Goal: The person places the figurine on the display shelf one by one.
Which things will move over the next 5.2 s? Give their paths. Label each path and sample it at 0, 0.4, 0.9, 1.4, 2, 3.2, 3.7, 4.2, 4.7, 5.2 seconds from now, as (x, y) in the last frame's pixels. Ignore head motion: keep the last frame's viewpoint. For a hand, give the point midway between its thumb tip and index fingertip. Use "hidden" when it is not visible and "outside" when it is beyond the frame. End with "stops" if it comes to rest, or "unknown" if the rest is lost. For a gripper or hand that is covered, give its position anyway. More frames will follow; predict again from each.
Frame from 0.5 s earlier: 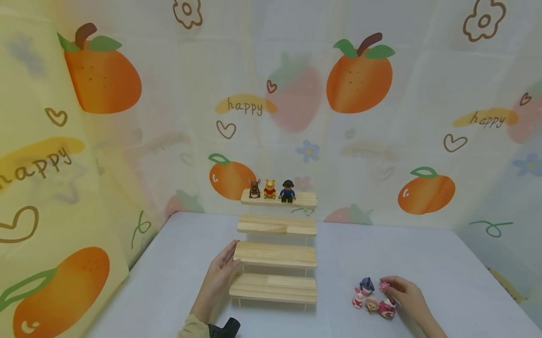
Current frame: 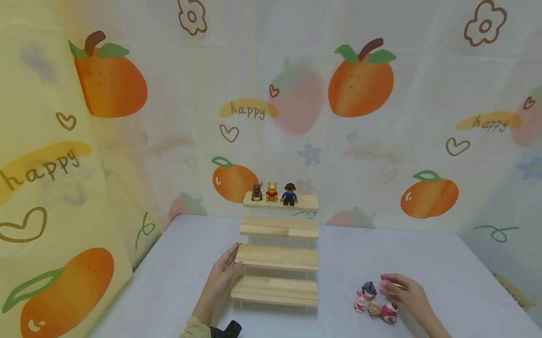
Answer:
small pink figurine: (385, 284) (377, 268) (367, 247) (348, 232) (338, 220) (316, 202) (311, 200) stops
right hand: (377, 278) (371, 262) (363, 244) (345, 231) (335, 220) (312, 200) (305, 198) (308, 198) (326, 204) (342, 222)

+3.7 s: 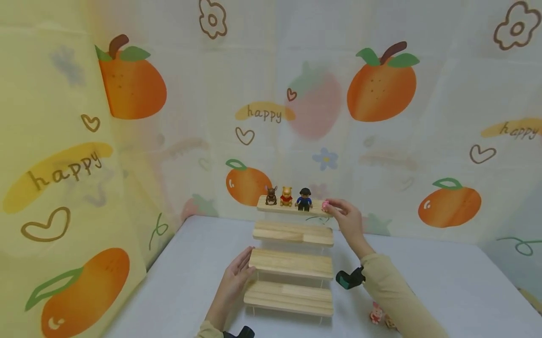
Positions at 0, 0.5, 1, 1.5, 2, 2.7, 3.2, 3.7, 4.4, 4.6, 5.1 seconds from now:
pink Piglet figurine: (376, 315) (376, 315) (376, 315) (376, 315) (376, 315) (376, 315) (376, 315) (377, 315) (376, 311) (375, 304) (371, 286)
right hand: (321, 202) (322, 202) (342, 210) (360, 229) (368, 250) (373, 287) (374, 299) (368, 307) (367, 300) (364, 294) (361, 273)

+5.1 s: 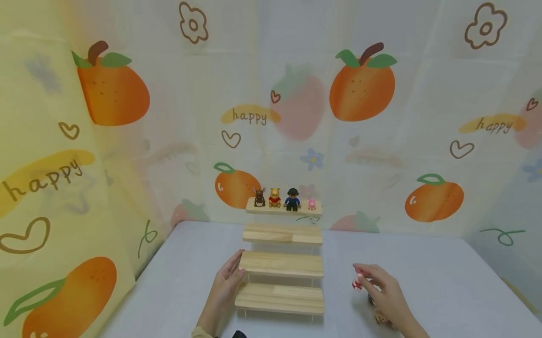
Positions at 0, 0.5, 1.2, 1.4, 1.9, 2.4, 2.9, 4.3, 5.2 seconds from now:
pink Piglet figurine: (358, 281) (341, 266) (312, 248) (305, 244) (290, 234) (274, 231) (266, 230) (258, 227) (257, 227)
right hand: (349, 269) (333, 259) (308, 242) (301, 238) (286, 226) (270, 223) (261, 222) (252, 222) (267, 229)

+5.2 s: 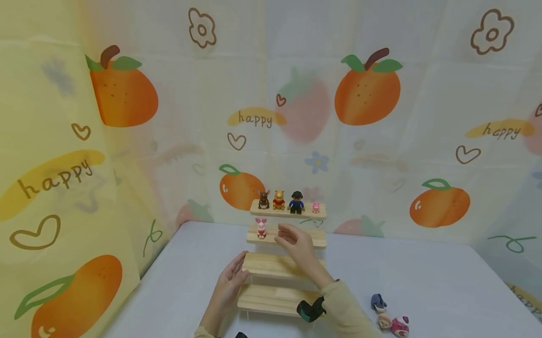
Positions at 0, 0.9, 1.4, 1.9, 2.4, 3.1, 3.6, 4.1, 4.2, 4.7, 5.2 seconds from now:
blue-gray Eeyore figurine: (378, 302) (378, 302) (378, 302) (378, 302) (378, 302) (376, 301) (377, 302) (375, 294) (375, 291) (365, 274) (360, 261)
right hand: (271, 231) (305, 242) (336, 251) (352, 268) (363, 282) (366, 296) (367, 299) (366, 290) (365, 287) (358, 272) (354, 258)

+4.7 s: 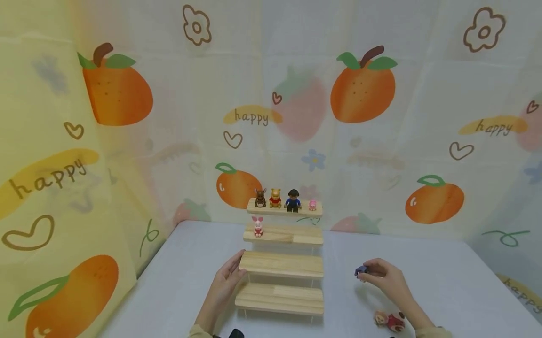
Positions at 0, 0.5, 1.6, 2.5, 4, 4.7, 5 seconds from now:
blue-gray Eeyore figurine: (362, 270) (357, 257) (319, 229) (291, 228) (276, 229) stops
right hand: (355, 269) (351, 255) (314, 227) (287, 225) (268, 224) (269, 224) (272, 227)

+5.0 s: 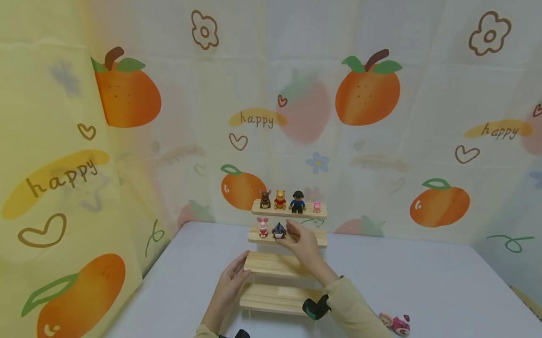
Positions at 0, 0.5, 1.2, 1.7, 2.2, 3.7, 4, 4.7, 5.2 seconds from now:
tan animal figurine: (386, 319) (386, 319) (386, 319) (386, 319) (386, 319) (385, 318) (386, 317) (383, 298) (378, 288)
right hand: (276, 228) (281, 238) (305, 248) (338, 254) (358, 271) (375, 313) (375, 313) (372, 293) (369, 280)

